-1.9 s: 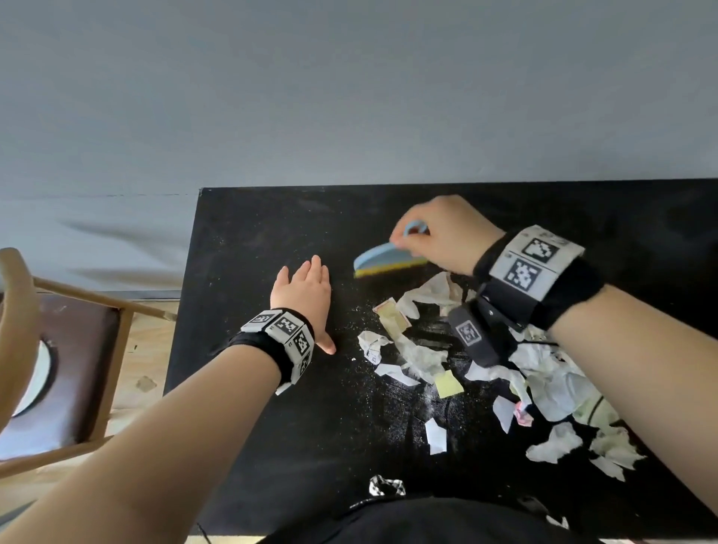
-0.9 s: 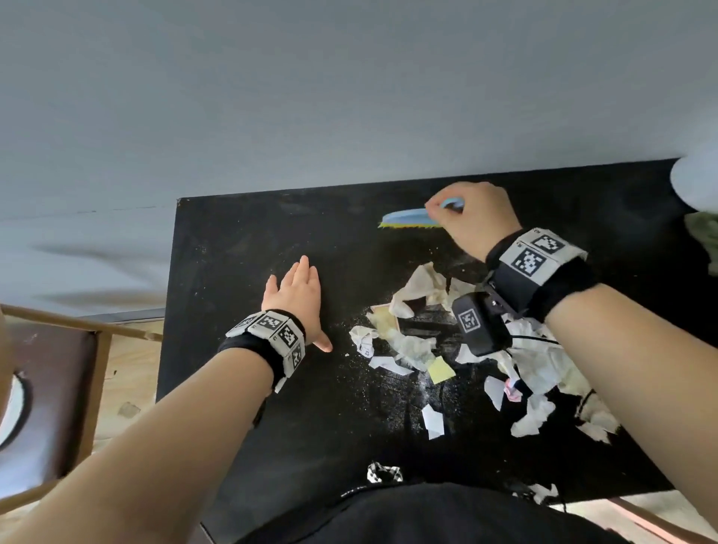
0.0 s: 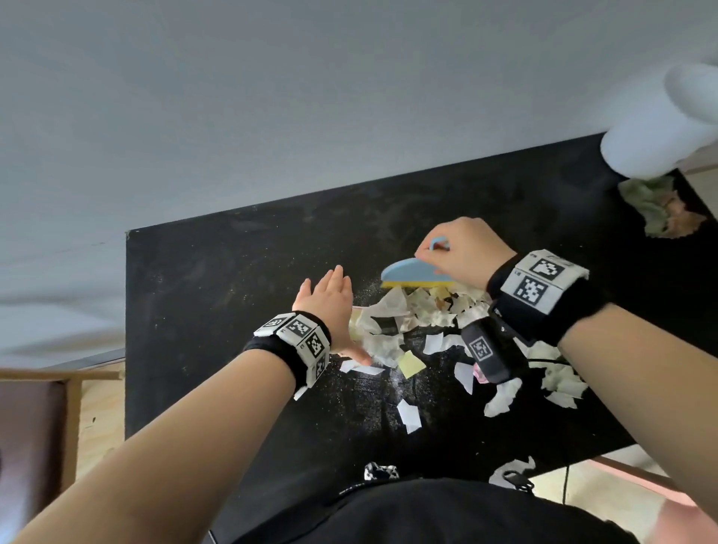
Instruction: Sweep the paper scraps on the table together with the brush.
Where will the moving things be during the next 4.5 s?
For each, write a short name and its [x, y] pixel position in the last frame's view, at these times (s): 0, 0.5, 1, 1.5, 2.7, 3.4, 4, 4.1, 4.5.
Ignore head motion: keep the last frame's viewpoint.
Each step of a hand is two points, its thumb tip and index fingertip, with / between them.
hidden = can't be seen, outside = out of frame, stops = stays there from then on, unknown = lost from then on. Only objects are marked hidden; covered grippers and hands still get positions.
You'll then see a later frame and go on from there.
blue brush with yellow bristles: [415, 273] [439, 279] [452, 308] [477, 313] [612, 322] [590, 414] [543, 488] [524, 478] [539, 403]
pile of paper scraps: [449, 337] [444, 337] [440, 348] [455, 354] [444, 357] [429, 357] [425, 350] [424, 350] [421, 343]
left hand: [372, 363]/[346, 272] [389, 368]/[366, 276] [395, 385]/[378, 287] [434, 397]/[415, 295] [518, 444]/[517, 340] [487, 461]/[502, 356] [471, 466]/[493, 364] [466, 466]/[490, 364] [474, 439]/[477, 337]
right hand: [425, 244]/[423, 251] [453, 253]/[450, 263] [468, 288]/[462, 292] [493, 292]/[487, 299] [635, 310]/[625, 315] [605, 379]/[598, 389] [581, 427]/[585, 423] [556, 421]/[561, 418] [571, 363]/[574, 366]

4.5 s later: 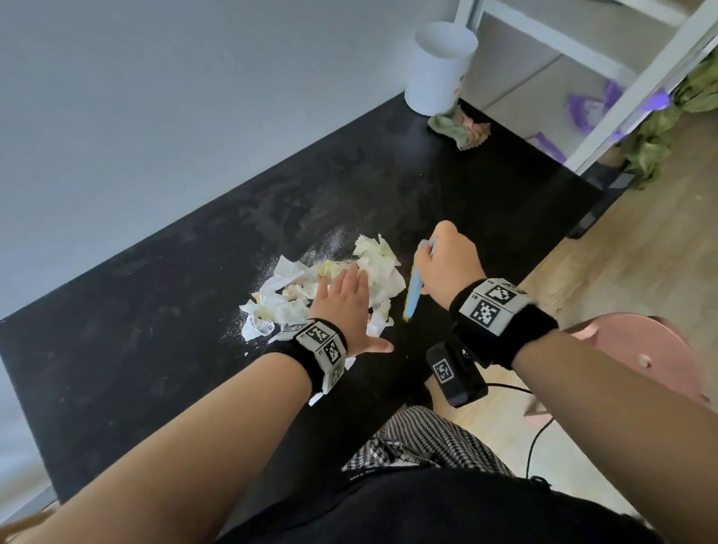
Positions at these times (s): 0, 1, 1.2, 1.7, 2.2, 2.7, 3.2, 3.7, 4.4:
blue brush with yellow bristles: [416, 283] [335, 230] [322, 190] [279, 205] [229, 233] [229, 290] [241, 327] [258, 357] [289, 394]
pile of paper scraps: [325, 292] [349, 278] [343, 289] [343, 295] [331, 299] [327, 310] [328, 321] [330, 337] [329, 324]
left hand: [393, 341]/[363, 264] [378, 281]/[303, 246] [364, 286]/[288, 256] [330, 300]/[247, 275] [297, 345]/[208, 326] [283, 378]/[202, 345] [282, 408]/[197, 369] [283, 435]/[198, 385] [293, 466]/[209, 405]
right hand: [421, 241]/[425, 243] [336, 214]/[343, 223] [326, 176]/[327, 185] [280, 190]/[278, 197] [226, 217]/[226, 225] [214, 269]/[215, 271] [220, 304]/[223, 303] [238, 334]/[236, 332] [276, 375]/[268, 377]

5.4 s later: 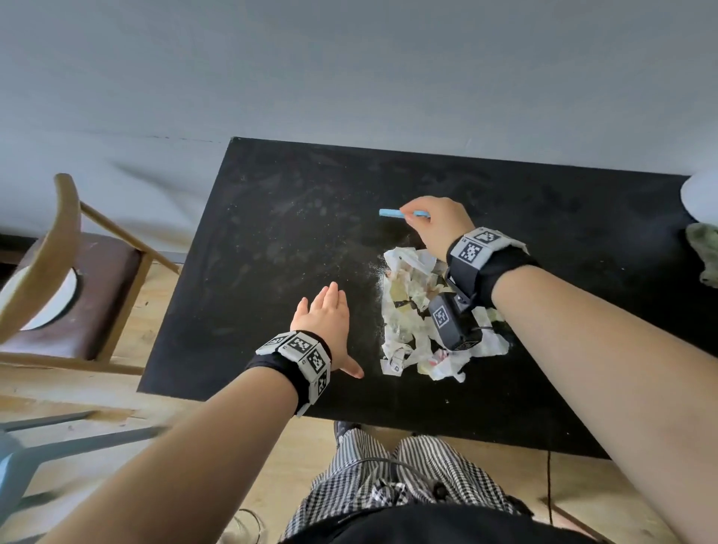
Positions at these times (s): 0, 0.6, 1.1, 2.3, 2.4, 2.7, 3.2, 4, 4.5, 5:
blue brush with yellow bristles: [404, 213] [445, 235] [472, 240] [520, 254] [520, 262] [509, 275] [529, 300] [513, 343] [529, 339] [611, 353]
pile of paper scraps: [426, 316] [430, 325] [440, 332] [455, 341] [455, 342] [453, 342] [449, 348] [444, 353] [459, 369] [459, 369]
left hand: [363, 371]/[341, 285] [380, 363]/[359, 273] [399, 355]/[383, 264] [442, 350]/[423, 263] [450, 353]/[431, 266] [463, 357]/[444, 269] [475, 375]/[456, 281] [479, 350]/[456, 294] [474, 328]/[456, 328] [510, 321]/[532, 321]
right hand: [408, 212]/[403, 211] [452, 228]/[448, 233] [484, 228]/[479, 234] [532, 236]/[526, 243] [534, 253]/[528, 261] [528, 260]/[517, 266] [547, 271]/[542, 278] [526, 305]/[523, 325] [540, 304]/[536, 311] [641, 318]/[629, 333]

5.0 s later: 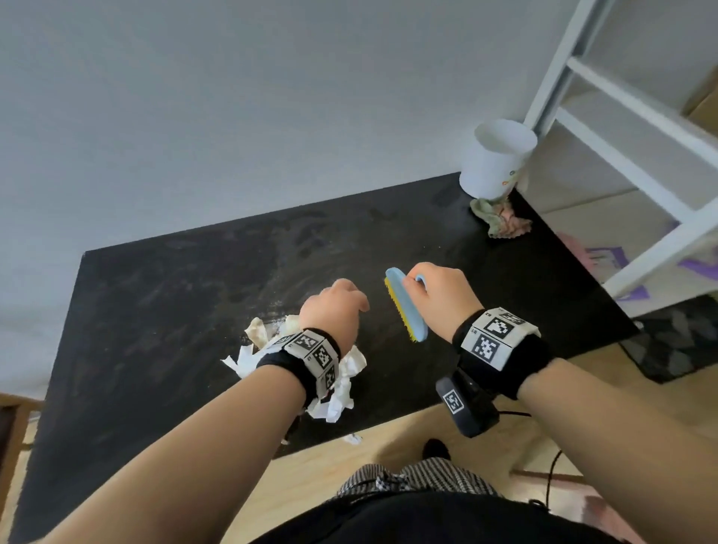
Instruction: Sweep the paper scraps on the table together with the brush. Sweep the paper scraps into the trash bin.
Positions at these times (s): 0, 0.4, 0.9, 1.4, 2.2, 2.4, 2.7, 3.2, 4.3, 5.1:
blue brush with yellow bristles: [406, 304] [496, 226] [550, 169] [547, 170] [470, 236] [426, 298] [390, 364] [403, 388] [279, 430] [249, 447]
small white trash bin: [497, 159] [497, 159] [497, 159] [496, 153] [381, 231] [335, 293] [303, 421] [347, 531] [290, 517] [286, 518]
pile of paper scraps: [301, 365] [301, 365] [301, 365] [301, 365] [301, 365] [301, 365] [301, 365] [301, 365] [287, 378] [270, 387]
left hand: [348, 312]/[368, 306] [450, 231]/[451, 223] [503, 165]/[503, 146] [508, 158]/[502, 167] [416, 222]/[419, 184] [368, 292]/[369, 243] [319, 417]/[328, 370] [360, 533]/[364, 491] [293, 523]/[304, 498] [288, 521]/[298, 495]
right hand: [408, 272]/[414, 286] [504, 196]/[503, 208] [558, 142]/[557, 157] [550, 148]/[559, 158] [473, 197]/[471, 210] [425, 255]/[425, 264] [384, 319]/[391, 329] [396, 345]/[401, 352] [287, 429]/[292, 422] [263, 444]/[266, 438]

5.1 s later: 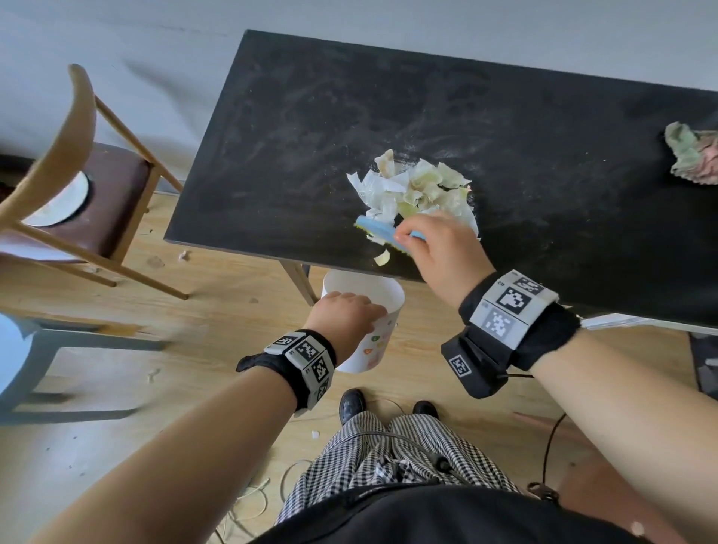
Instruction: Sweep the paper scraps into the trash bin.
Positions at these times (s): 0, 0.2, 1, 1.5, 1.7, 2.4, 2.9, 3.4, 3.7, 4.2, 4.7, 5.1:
blue brush with yellow bristles: [384, 232] [386, 210] [353, 238] [353, 263] [419, 229] [479, 238] [434, 245] [421, 250] [417, 247] [408, 255] [364, 252] [465, 205]
small white trash bin: [362, 320] [365, 319] [357, 318] [356, 319] [371, 323] [409, 328] [391, 325] [388, 325] [386, 325] [380, 325] [364, 323] [376, 324]
pile of paper scraps: [413, 196] [410, 195] [415, 201] [417, 199] [417, 190] [434, 202] [433, 201] [428, 200] [419, 197] [417, 193] [413, 190] [409, 189]
left hand: [371, 318]/[382, 306] [373, 317]/[384, 306] [367, 313]/[377, 301] [369, 319]/[378, 306] [382, 324]/[391, 310] [424, 327]/[431, 311] [404, 326]/[414, 309] [402, 322]/[409, 307] [399, 322]/[406, 308] [392, 326]/[402, 309] [375, 323]/[385, 307] [388, 324]/[399, 309]
right hand: [400, 233]/[398, 234] [397, 211]/[396, 212] [360, 239]/[363, 240] [365, 259]/[363, 260] [434, 223]/[427, 224] [493, 238]/[486, 237] [447, 248]/[440, 245] [437, 251]/[431, 252] [426, 252]/[423, 248] [417, 257]/[414, 254] [371, 254]/[370, 251] [481, 209]/[472, 212]

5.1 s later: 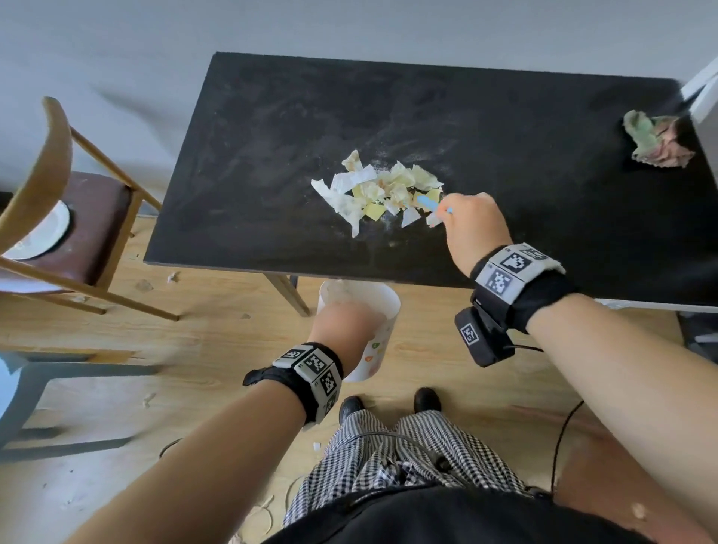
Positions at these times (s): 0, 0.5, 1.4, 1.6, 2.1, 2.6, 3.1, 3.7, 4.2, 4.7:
blue brush with yellow bristles: [432, 204] [445, 205] [409, 220] [416, 224] [389, 248] [368, 267] [359, 223] [357, 263] [363, 228] [304, 161]
small white trash bin: [358, 328] [379, 321] [382, 315] [380, 316] [370, 319] [357, 320] [350, 322] [348, 320] [350, 319] [343, 316]
pile of paper scraps: [377, 193] [392, 190] [377, 196] [376, 191] [365, 190] [365, 190] [362, 192] [361, 188] [360, 192] [340, 216]
left hand: [370, 326]/[380, 311] [390, 315]/[399, 301] [393, 308]/[398, 296] [389, 310]/[396, 298] [378, 318]/[388, 299] [366, 319]/[378, 300] [358, 318]/[370, 299] [356, 317]/[368, 300] [358, 309]/[369, 294] [351, 315]/[363, 295]
right hand: [447, 207]/[440, 211] [461, 197]/[453, 198] [426, 216]/[420, 220] [424, 205]/[419, 215] [394, 236]/[392, 239] [374, 255]/[373, 257] [370, 222]/[368, 225] [362, 250]/[361, 253] [377, 223]/[372, 225] [331, 171]/[319, 180]

